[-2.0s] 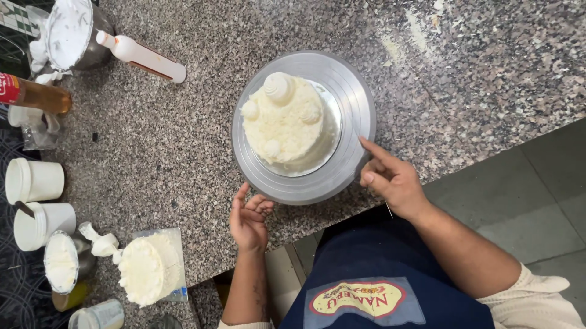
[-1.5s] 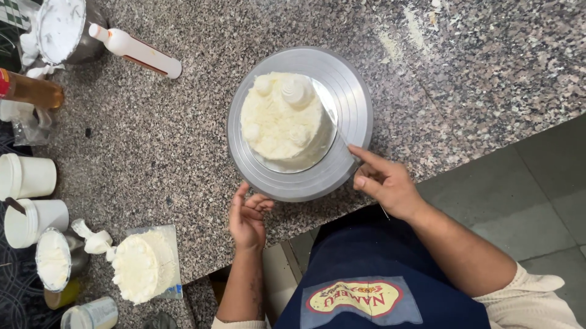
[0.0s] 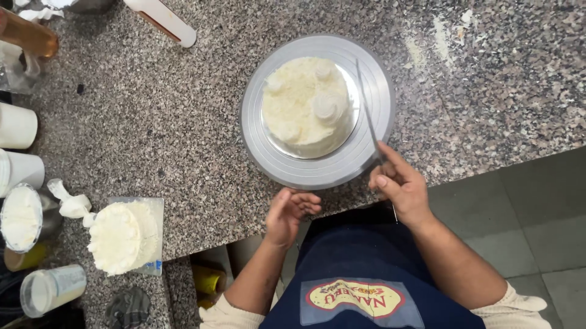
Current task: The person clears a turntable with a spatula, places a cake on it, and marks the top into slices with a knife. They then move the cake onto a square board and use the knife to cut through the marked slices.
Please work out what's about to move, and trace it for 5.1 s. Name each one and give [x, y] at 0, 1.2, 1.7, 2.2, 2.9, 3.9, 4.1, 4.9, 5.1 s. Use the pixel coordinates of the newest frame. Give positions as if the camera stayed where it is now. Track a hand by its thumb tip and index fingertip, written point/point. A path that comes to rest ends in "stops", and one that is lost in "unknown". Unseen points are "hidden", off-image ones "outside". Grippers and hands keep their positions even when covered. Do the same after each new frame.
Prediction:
long metal palette knife: [371, 123] [507, 133] [393, 131] [378, 146] [370, 132] [384, 116] [362, 124] [363, 127] [381, 116]
left hand: [284, 192]/[305, 190] [258, 172]/[273, 172] [274, 184]/[293, 180] [297, 187]/[314, 185] [275, 184]/[288, 186] [253, 181]/[263, 170] [253, 179]/[264, 166] [246, 181]/[260, 166] [252, 181]/[262, 165]
right hand: [376, 179]/[377, 146] [482, 171]/[505, 143] [407, 177]/[405, 143] [380, 188]/[382, 152] [388, 170]/[385, 141] [392, 163]/[389, 134] [381, 170]/[378, 141] [383, 170]/[381, 140] [394, 161]/[393, 130]

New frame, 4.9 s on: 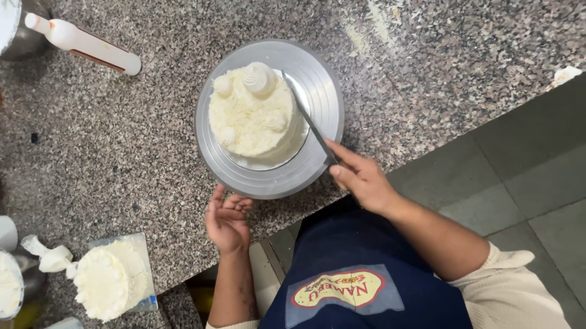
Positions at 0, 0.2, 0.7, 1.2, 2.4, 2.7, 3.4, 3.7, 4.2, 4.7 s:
long metal palette knife: [313, 128] [327, 114] [333, 107] [341, 107] [312, 123] [324, 117] [310, 124] [328, 116] [397, 89] [333, 134]
left hand: [211, 203]/[224, 184] [218, 202]/[227, 183] [216, 202]/[227, 185] [220, 202]/[228, 184] [213, 201]/[221, 180] [219, 201]/[227, 181] [222, 201]/[230, 179] [220, 200]/[230, 182] [219, 205]/[231, 194] [240, 193]/[257, 188]
right hand: [340, 167]/[334, 137] [348, 156]/[342, 126] [347, 155]/[340, 127] [347, 150]/[344, 121] [338, 162]/[332, 133] [336, 157]/[331, 128] [334, 159]/[329, 131] [337, 158]/[332, 129] [394, 134]/[399, 104] [356, 180]/[350, 149]

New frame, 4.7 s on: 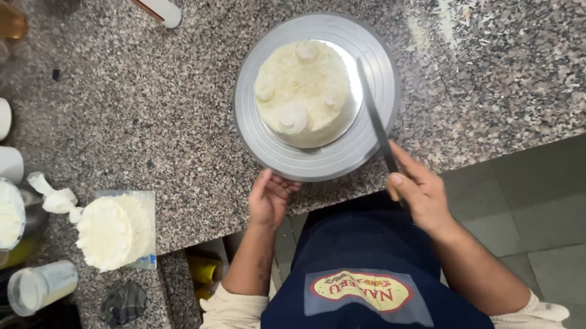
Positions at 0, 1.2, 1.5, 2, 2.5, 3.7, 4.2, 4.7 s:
long metal palette knife: [377, 126] [381, 107] [393, 106] [383, 97] [380, 102] [377, 115] [370, 116] [474, 104]
left hand: [266, 171]/[283, 168] [249, 175]/[266, 163] [251, 177]/[265, 164] [253, 177]/[266, 163] [243, 176]/[253, 158] [284, 172]/[289, 169] [287, 174]/[292, 172] [264, 163]/[271, 166]
right hand: [393, 177]/[391, 144] [384, 154]/[382, 124] [390, 149]/[390, 120] [385, 152]/[384, 121] [382, 150]/[381, 120] [395, 168]/[393, 135] [382, 165]/[379, 133] [466, 135]/[475, 106]

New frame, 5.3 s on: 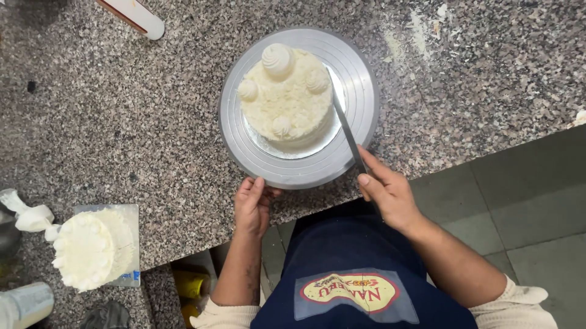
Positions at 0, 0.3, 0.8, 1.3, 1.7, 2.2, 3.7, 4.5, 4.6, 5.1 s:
long metal palette knife: [351, 142] [348, 131] [435, 107] [497, 126] [437, 140] [339, 135] outside outside outside outside
left hand: [260, 179]/[265, 178] [275, 184]/[282, 181] [286, 186]/[291, 180] [271, 177]/[278, 172] [257, 179]/[264, 174] [276, 191]/[285, 186] [489, 226]/[505, 226] [508, 227]/[508, 233] [515, 216]/[518, 226] [532, 209]/[542, 223]
right hand: [362, 179]/[359, 148] [361, 176]/[358, 145] [435, 153]/[441, 122] [481, 173]/[508, 148] [435, 187]/[444, 152] [356, 182]/[350, 148] outside/[560, 306] outside outside outside

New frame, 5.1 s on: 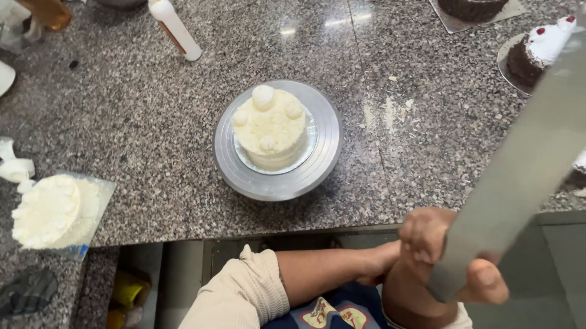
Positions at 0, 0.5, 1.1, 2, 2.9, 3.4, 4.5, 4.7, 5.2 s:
long metal palette knife: [517, 164] [494, 309] outside [468, 215] [445, 276] [483, 258] [405, 282] [420, 277] [400, 169]
left hand: [423, 243]/[432, 263] [398, 291]/[408, 309] outside [290, 300]/[291, 312] [264, 300]/[266, 306] [263, 311]/[266, 318] outside outside [243, 256]/[246, 249]
right hand: [484, 272]/[444, 261] outside outside [445, 256]/[463, 240] [449, 313]/[445, 302] [483, 295]/[492, 280] [405, 312]/[416, 295] [408, 308]/[423, 293] [377, 210]/[377, 202]

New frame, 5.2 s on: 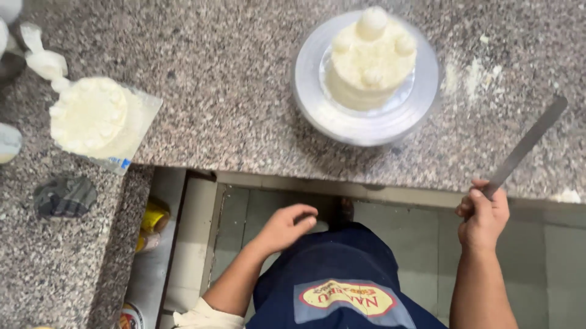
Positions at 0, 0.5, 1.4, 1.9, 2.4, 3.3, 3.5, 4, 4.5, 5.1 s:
small white frosted cake on round silver board: [370, 62] [370, 62] [352, 66] [251, 117] [100, 239] [47, 233] [40, 219] [31, 272] stops
long metal palette knife: [522, 151] outside [436, 38] [341, 92] [258, 140] [201, 165] [188, 158] [166, 201] [195, 186] [83, 16]
left hand: [314, 223]/[314, 215] [304, 118]/[310, 93] [324, 99]/[328, 91] [240, 176]/[235, 163] [116, 292]/[106, 274] [81, 243]/[88, 240] [74, 229]/[91, 233] [152, 278]/[168, 280] [137, 246]/[146, 243] [132, 165]/[145, 163]
right hand: [476, 193]/[478, 183] [433, 74]/[437, 56] [418, 78]/[418, 69] [356, 105]/[352, 97] [272, 182]/[267, 178] [231, 178]/[228, 181] [217, 176]/[216, 178] [199, 202]/[196, 201] [219, 212]/[218, 210] [123, 22]/[114, 17]

